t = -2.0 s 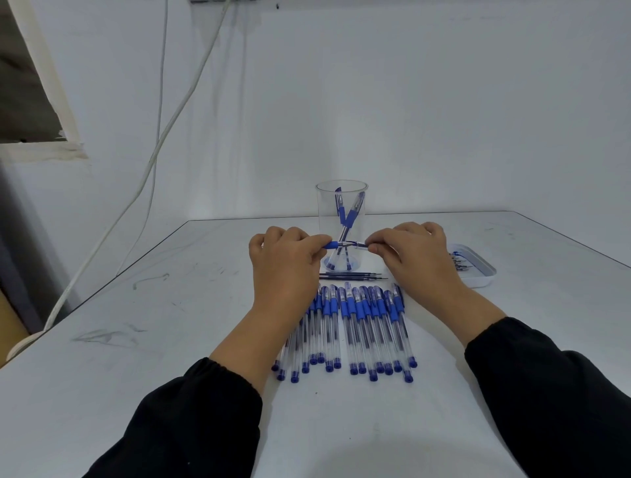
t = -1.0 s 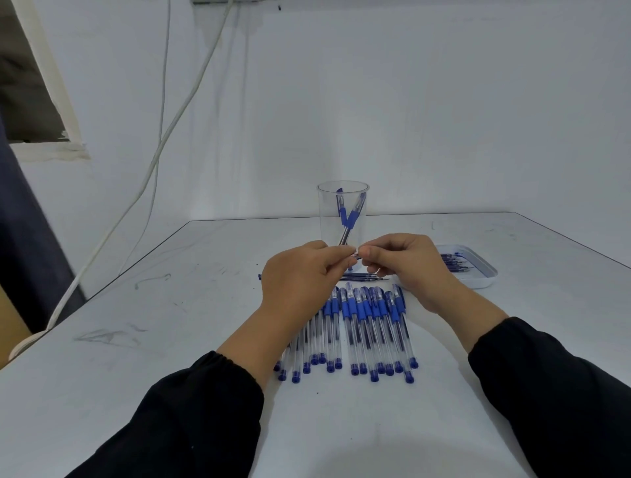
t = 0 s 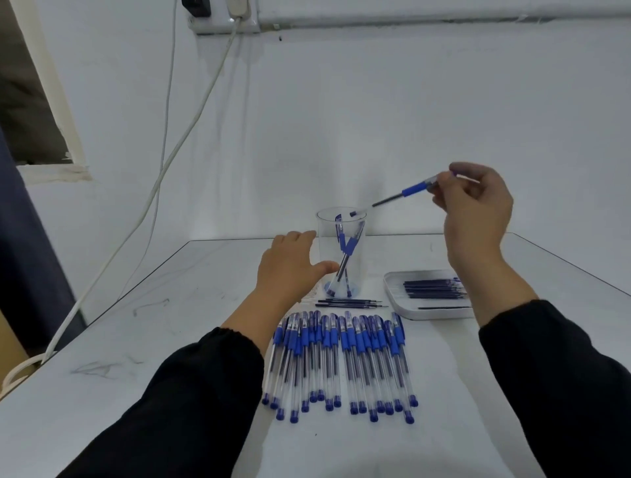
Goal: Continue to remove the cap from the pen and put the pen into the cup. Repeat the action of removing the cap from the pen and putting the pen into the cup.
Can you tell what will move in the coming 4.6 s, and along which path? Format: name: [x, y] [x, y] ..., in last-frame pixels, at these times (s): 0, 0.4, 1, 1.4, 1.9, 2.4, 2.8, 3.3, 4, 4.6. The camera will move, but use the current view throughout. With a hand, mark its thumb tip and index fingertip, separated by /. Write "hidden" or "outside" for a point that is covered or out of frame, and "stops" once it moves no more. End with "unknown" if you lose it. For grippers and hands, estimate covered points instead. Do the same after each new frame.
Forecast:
blue gel pen: [404, 193] [347, 223] [345, 254] stops
blue gel pen: [372, 362] [372, 362] [372, 362] [372, 362] [372, 362] [375, 368] [375, 370] [372, 372] [369, 345] [333, 324]
clear pen cap with blue clip: hidden hidden hidden hidden hidden hidden hidden hidden [375, 302] [356, 294]
clear pen cap with blue clip: [440, 179] [367, 196] hidden hidden hidden hidden hidden hidden hidden hidden
left hand: [336, 257]/[312, 226] [355, 254]/[314, 224] [351, 253]/[318, 232] [360, 302]/[346, 306] [358, 329]/[337, 331] [357, 334]/[335, 332] [357, 336]/[337, 336] [359, 337]/[338, 336] [378, 303]/[361, 323] [348, 295]/[351, 304]
right hand: [447, 176]/[452, 166] [366, 187]/[366, 183] [364, 200]/[360, 200] [398, 262]/[391, 262] [362, 303]/[353, 303] [356, 312]/[353, 315] [354, 312]/[353, 315] [358, 318]/[356, 318] [370, 285]/[367, 290] [390, 344]/[371, 328]

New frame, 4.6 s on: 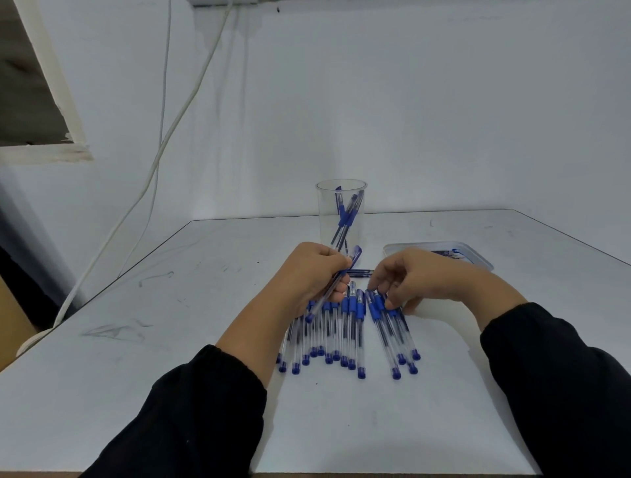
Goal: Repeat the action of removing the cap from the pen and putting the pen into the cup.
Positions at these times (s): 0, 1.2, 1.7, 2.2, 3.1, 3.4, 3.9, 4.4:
blue gel pen: [332, 285] [318, 275] [304, 272] [305, 274] [312, 268] [318, 265] stops
clear pen cap with blue clip: [355, 255] [369, 263] [369, 261] [375, 266] [379, 285] stops
left hand: [347, 260]/[350, 268] [363, 251]/[360, 263] [347, 246]/[334, 265] [345, 247]/[333, 270] [342, 264]/[352, 255] [346, 257]/[350, 255] [347, 250]/[350, 249] [342, 254]/[346, 249]
right hand: [388, 306]/[370, 292] [366, 257]/[360, 258] [379, 253]/[377, 259] [375, 259]/[373, 261] [370, 256]/[368, 260] [354, 257]/[352, 265] [357, 258]/[355, 257] [358, 253]/[357, 259]

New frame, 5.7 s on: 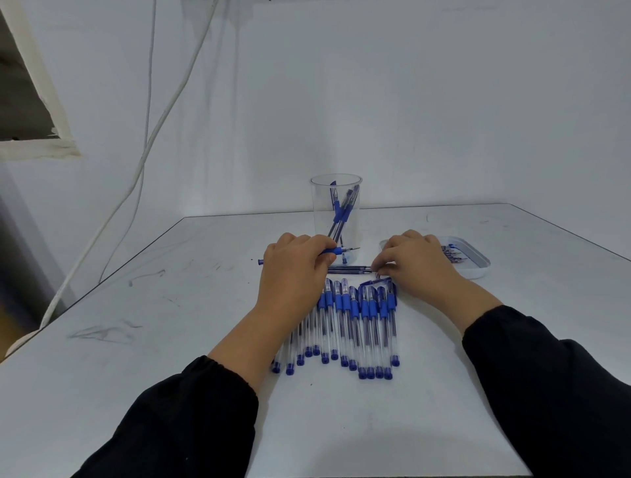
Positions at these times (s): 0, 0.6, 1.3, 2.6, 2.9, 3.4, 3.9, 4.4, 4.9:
blue gel pen: [315, 254] [316, 255] [295, 246] [294, 242] [293, 243] [294, 244] [302, 249] [306, 253] [307, 252]
blue ink refill: [350, 249] [352, 251] [352, 244] [338, 273] [337, 273] [337, 272] [346, 272] stops
blue ink refill: hidden hidden hidden hidden hidden hidden hidden [414, 264] [366, 244]
left hand: [329, 246]/[334, 239] [330, 248]/[335, 242] [304, 239]/[310, 234] [300, 234]/[305, 229] [298, 233]/[305, 227] [301, 236]/[307, 230] [310, 240]/[316, 234] [317, 243]/[322, 237] [317, 242]/[322, 236]
right hand: [375, 263]/[366, 263] [372, 252]/[360, 248] [381, 236]/[373, 238] [345, 271]/[351, 269] [348, 265]/[350, 264] [352, 261]/[354, 260] [397, 241]/[390, 242] [423, 260]/[415, 263] [377, 233]/[370, 239]

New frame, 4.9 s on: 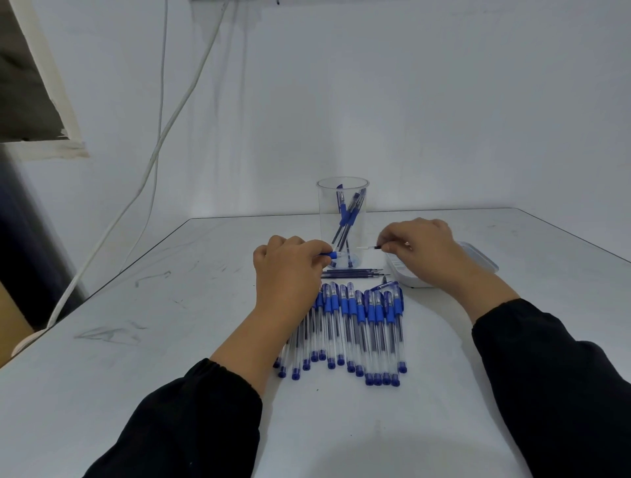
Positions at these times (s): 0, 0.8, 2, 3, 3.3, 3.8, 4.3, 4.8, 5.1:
small metal pen tip: [385, 280] [385, 280] [385, 280] [353, 255] [361, 246] [362, 246] [349, 252] stops
blue ink refill: [373, 247] [346, 256] [350, 257] [345, 254] [347, 246] [345, 248] hidden hidden hidden
right hand: [384, 237]/[377, 243] [350, 242]/[341, 237] [371, 249]/[367, 254] [352, 257]/[352, 250] [359, 249]/[359, 242] [361, 247]/[359, 238] [349, 253]/[347, 245] [351, 234]/[347, 251] [353, 235]/[352, 265]

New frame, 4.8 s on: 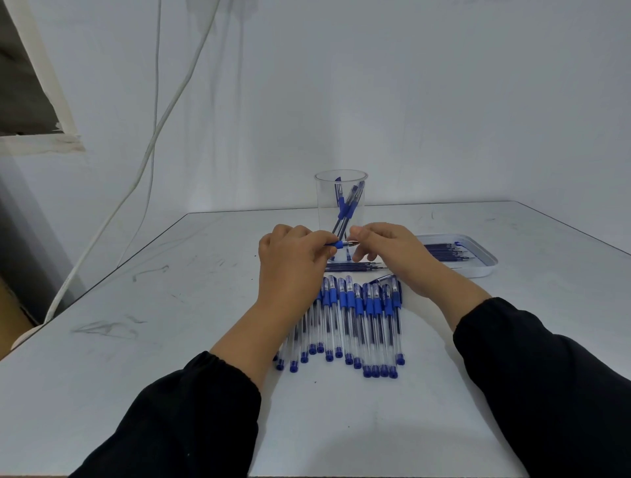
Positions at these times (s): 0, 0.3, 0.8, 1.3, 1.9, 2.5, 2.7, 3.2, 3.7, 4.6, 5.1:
blue gel pen: [317, 244] [319, 245] [319, 245] [317, 247] [318, 251] [316, 250] [316, 250] [311, 255] [316, 258] [318, 265] [380, 171]
clear pen cap with blue clip: [382, 279] [382, 279] [382, 279] [382, 279] [377, 279] [363, 253] [355, 250] [352, 250] [351, 251] [356, 257] [419, 158]
left hand: [331, 239]/[333, 230] [333, 241]/[337, 230] [335, 242]/[339, 232] [332, 241]/[335, 232] [331, 242]/[336, 233] [327, 242]/[332, 235] [325, 241]/[331, 234] [329, 244]/[333, 237] [343, 247]/[339, 233] [350, 249]/[350, 250] [319, 215]/[307, 203]
right hand: [349, 227]/[345, 244] [351, 228]/[350, 258] [353, 224]/[351, 256] [359, 236]/[355, 248] [374, 272]/[369, 270] [372, 238]/[362, 241] [364, 236]/[352, 237] [360, 251]/[355, 236] [358, 255]/[354, 240] [361, 258]/[356, 246] [421, 159]/[425, 146]

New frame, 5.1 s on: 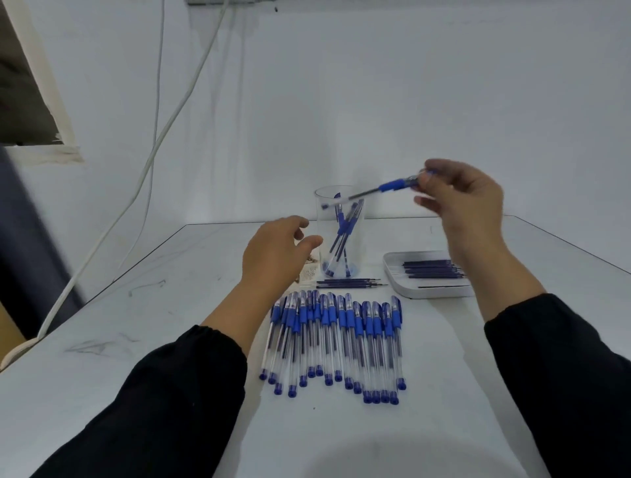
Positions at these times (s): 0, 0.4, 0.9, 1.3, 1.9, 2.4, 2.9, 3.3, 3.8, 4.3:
blue gel pen: [380, 190] [354, 182] [338, 233] [344, 238] stops
blue gel pen: [353, 342] [353, 342] [353, 342] [353, 342] [353, 342] [351, 348] [338, 291] [313, 292] [310, 284] [292, 278]
clear pen cap with blue clip: [419, 179] [378, 155] hidden hidden hidden hidden hidden hidden hidden hidden
clear pen cap with blue clip: hidden hidden hidden hidden hidden hidden [366, 272] [359, 285] [364, 283] [374, 289]
left hand: [318, 232]/[306, 219] [352, 224]/[318, 197] [351, 225]/[321, 199] [341, 234]/[306, 223] [368, 313]/[332, 309] [372, 308]/[338, 318] [357, 273]/[345, 290] [356, 277]/[352, 283] [362, 278]/[361, 275] [326, 267]/[335, 263]
right hand: [421, 179]/[425, 166] [382, 152]/[375, 140] [347, 183]/[337, 189] [390, 188]/[381, 186] [365, 273]/[360, 274] [342, 285]/[344, 290] [361, 254]/[368, 269] [356, 284]/[353, 277] [359, 284]/[355, 275] [383, 279]/[376, 279]

